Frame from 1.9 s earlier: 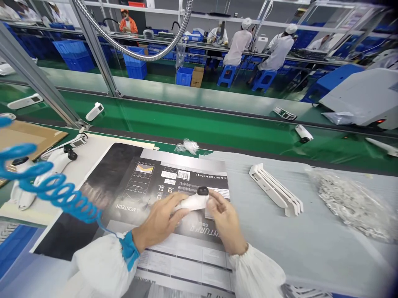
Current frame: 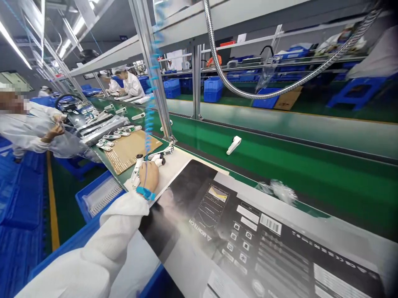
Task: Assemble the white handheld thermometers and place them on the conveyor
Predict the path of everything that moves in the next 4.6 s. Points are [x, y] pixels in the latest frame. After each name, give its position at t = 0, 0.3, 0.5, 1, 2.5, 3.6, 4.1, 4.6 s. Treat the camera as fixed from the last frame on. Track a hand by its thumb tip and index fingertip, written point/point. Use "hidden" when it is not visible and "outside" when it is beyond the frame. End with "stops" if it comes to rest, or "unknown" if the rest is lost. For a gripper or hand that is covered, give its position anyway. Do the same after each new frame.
white thermometer body: [155, 160] [194, 173] [273, 235] [258, 216] [217, 216] [272, 228] [306, 265] [319, 277]
white plastic thermometer cover: hidden hidden hidden hidden outside [299, 264] [297, 270] [306, 280]
left hand: [161, 168]/[162, 169] [195, 176]/[191, 180] [261, 236]/[256, 225] [254, 227]/[254, 223] [223, 226]/[215, 221] [267, 237]/[265, 225] [282, 266]/[284, 254] [291, 277]/[296, 265]

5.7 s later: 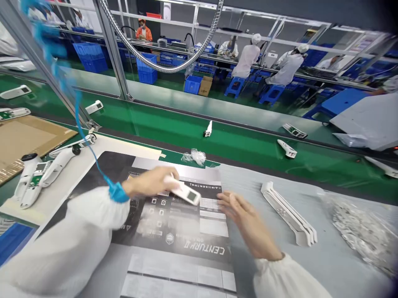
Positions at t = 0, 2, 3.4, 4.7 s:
white thermometer body: [183, 191] [97, 115] stops
white thermometer body: [208, 128] [155, 202] [156, 189] [217, 229]
white plastic thermometer cover: hidden hidden [281, 207] [215, 233]
left hand: [180, 182]/[180, 181] [168, 199]/[171, 197] [170, 193]/[171, 188] [201, 239]/[205, 224]

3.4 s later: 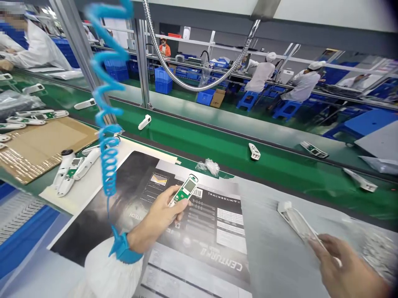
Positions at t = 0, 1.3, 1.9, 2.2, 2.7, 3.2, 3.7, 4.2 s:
white thermometer body: [185, 190] [238, 237] [222, 226] [216, 221] [206, 217] [169, 126] [161, 124] [161, 124]
white thermometer body: [254, 151] [254, 151] [254, 151] [254, 151] [254, 151] [254, 151] [203, 128] [190, 163]
white plastic thermometer cover: [301, 226] [232, 243] [219, 232] [212, 226] [207, 224] hidden hidden hidden
left hand: [192, 196]/[190, 193] [217, 247]/[220, 233] [216, 247]/[208, 226] [206, 236]/[195, 227] [206, 229]/[211, 211] [175, 132]/[172, 130] [166, 226]/[181, 212] [188, 185]/[190, 179]
right hand: [303, 237]/[306, 236] [248, 211]/[232, 218] [236, 203]/[227, 212] [234, 205]/[219, 208] [217, 213]/[208, 207] [236, 184]/[235, 182] [207, 139]/[200, 139] [207, 166]/[203, 167]

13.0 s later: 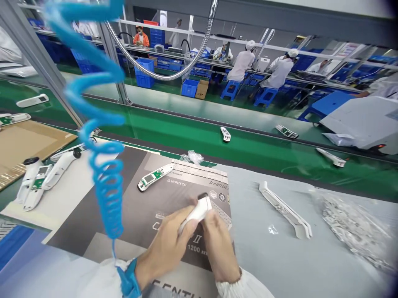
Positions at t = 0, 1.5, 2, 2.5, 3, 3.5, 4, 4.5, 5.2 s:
white thermometer body: [198, 211] [136, 119] [121, 118] stops
white thermometer body: [225, 133] [225, 133] [189, 123] [157, 159] [142, 163] [157, 176] [190, 186] [270, 217] [322, 260]
white plastic thermometer cover: [283, 212] [283, 212] [283, 212] [283, 212] [283, 212] [284, 207] [286, 202] [226, 234] [261, 247]
left hand: [197, 224]/[201, 210] [151, 132]/[149, 129] [151, 170]/[155, 169] [180, 176]/[183, 181] [156, 167]/[160, 174] [158, 176]/[159, 183] [180, 188]/[178, 190] [224, 218]/[226, 208] [235, 249]/[236, 232]

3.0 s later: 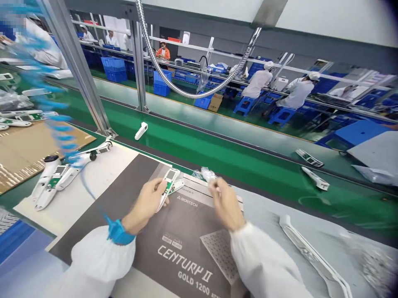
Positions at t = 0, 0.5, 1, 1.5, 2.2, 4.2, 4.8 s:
white thermometer body: [167, 187] [182, 206] [233, 239] outside outside [165, 133] [165, 133]
white thermometer body: [315, 178] [315, 178] [315, 178] [315, 178] [315, 178] hidden [188, 235]
white plastic thermometer cover: [311, 258] [315, 254] [319, 251] [243, 278] outside hidden hidden
left hand: [171, 183]/[173, 190] [173, 195]/[171, 201] [197, 214]/[192, 213] [243, 258]/[245, 244] outside/[255, 277] [176, 166]/[174, 166] [168, 192]/[167, 187]
right hand: [211, 186]/[208, 192] [251, 207]/[251, 212] [316, 267]/[312, 271] [265, 290]/[257, 254] [307, 273]/[270, 263] unknown

